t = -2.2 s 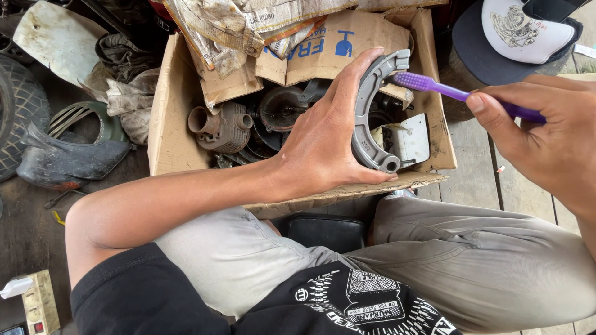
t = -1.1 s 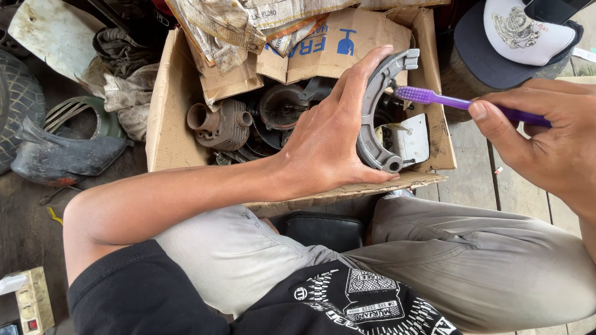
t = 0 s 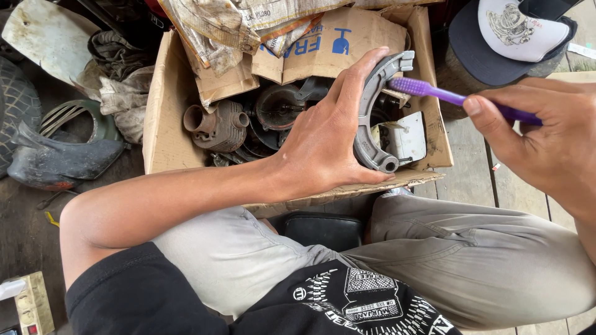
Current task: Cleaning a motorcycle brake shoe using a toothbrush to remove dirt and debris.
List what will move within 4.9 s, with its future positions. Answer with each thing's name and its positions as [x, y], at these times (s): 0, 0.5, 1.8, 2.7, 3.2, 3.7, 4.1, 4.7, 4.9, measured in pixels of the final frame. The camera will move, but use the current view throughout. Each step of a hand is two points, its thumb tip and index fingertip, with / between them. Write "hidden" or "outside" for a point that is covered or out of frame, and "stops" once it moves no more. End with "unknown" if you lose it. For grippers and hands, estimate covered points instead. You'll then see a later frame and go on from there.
gray curved metal brake shoe: [365, 112] [364, 112] [366, 110] [369, 126] [369, 139] [354, 113] [357, 123] [354, 137] [354, 141]
purple toothbrush: [464, 101] [459, 102] [434, 125] [435, 137] [441, 124] [428, 92] [424, 106] [431, 112] [421, 150]
left hand: [391, 186]/[379, 51] [390, 185]/[378, 52] [388, 186]/[382, 54] [391, 201]/[393, 64] [386, 206]/[399, 77] [391, 192]/[387, 44] [389, 198]/[390, 57] [384, 212]/[382, 74] [382, 217]/[383, 79]
right hand: [468, 98]/[471, 100] [464, 99]/[466, 101] [437, 136]/[437, 130] [441, 146]/[439, 139] [445, 132]/[445, 123] [437, 93]/[436, 87] [433, 111]/[432, 107] [437, 122]/[438, 116] [430, 159]/[423, 155]

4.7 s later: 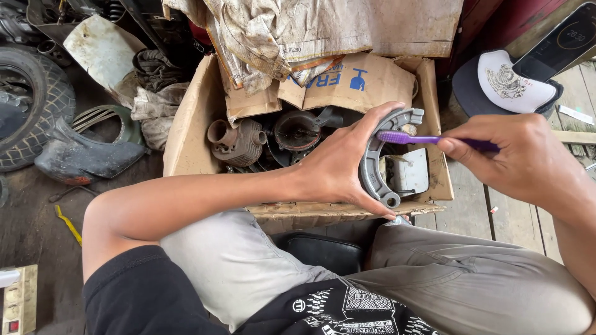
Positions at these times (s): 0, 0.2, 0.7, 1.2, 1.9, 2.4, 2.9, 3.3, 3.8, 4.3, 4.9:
purple toothbrush: [438, 140] [428, 173] [440, 145] [434, 155] [437, 149] [430, 167] [433, 164] [431, 180] [441, 148] [441, 159] [442, 174]
left hand: [394, 221]/[399, 104] [392, 226]/[400, 108] [396, 222]/[399, 107] [396, 219]/[398, 106] [398, 222]/[405, 109] [396, 224]/[404, 109] [400, 226]/[405, 105] [400, 229]/[403, 108] [404, 225]/[406, 110] [402, 228]/[405, 107] [401, 231]/[409, 107]
right hand: [443, 149]/[444, 146] [435, 181]/[429, 178] [448, 154]/[445, 148] [442, 163]/[440, 161] [448, 154]/[450, 158] [440, 171]/[436, 172] [443, 169]/[441, 178] [440, 187]/[435, 184] [452, 152]/[455, 161] [448, 166]/[445, 169] [448, 180]/[430, 170]

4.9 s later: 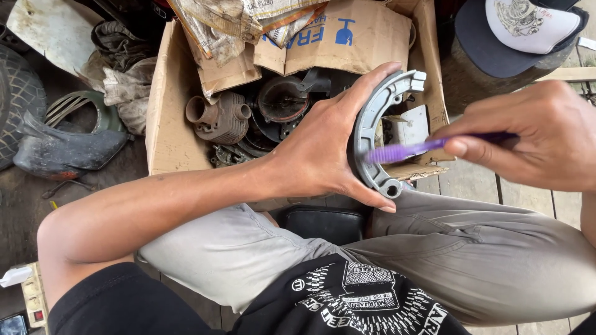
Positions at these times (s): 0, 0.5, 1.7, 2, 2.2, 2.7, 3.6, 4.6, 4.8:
purple toothbrush: [440, 143] [436, 117] [432, 138] [474, 76] [484, 64] [444, 161] [433, 136] [435, 109] [420, 156]
left hand: [392, 214]/[396, 63] [392, 221]/[401, 77] [391, 212]/[396, 65] [392, 209]/[394, 66] [395, 209]/[396, 62] [393, 206]/[392, 60] [391, 206]/[391, 62] [394, 214]/[400, 64] [399, 205]/[397, 56]
right hand: [446, 151]/[426, 138] [440, 121]/[436, 115] [438, 141]/[426, 143] [481, 75]/[472, 82] [491, 71]/[475, 76] [453, 169]/[423, 156] [441, 142]/[426, 137] [440, 111]/[427, 91] [431, 161]/[416, 139]

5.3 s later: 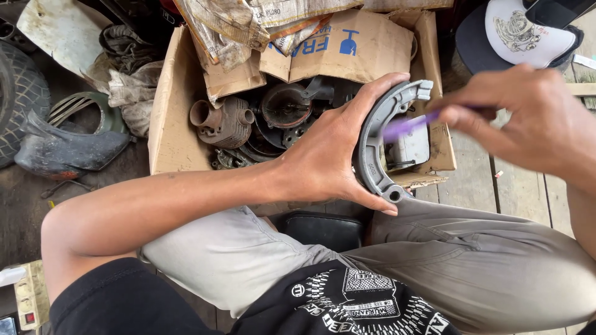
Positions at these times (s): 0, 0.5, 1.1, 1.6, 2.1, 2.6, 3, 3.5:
gray curved metal brake shoe: [370, 136] [372, 137] [367, 131] [369, 131] [370, 141] [377, 105] [374, 109] [382, 119]
purple toothbrush: [435, 116] [436, 155] [437, 150] [454, 106] [444, 118] [434, 135] [445, 110] [432, 147]
left hand: [397, 220]/[404, 75] [396, 216]/[405, 81] [397, 209]/[396, 72] [404, 206]/[397, 73] [400, 219]/[401, 88] [391, 186]/[395, 51] [392, 194]/[393, 54] [386, 199]/[394, 57]
right hand: [442, 118]/[437, 105] [440, 161]/[428, 151] [444, 155]/[432, 148] [459, 112]/[455, 112] [449, 123]/[446, 115] [442, 136]/[460, 155] [449, 110]/[449, 117] [437, 150]/[429, 151]

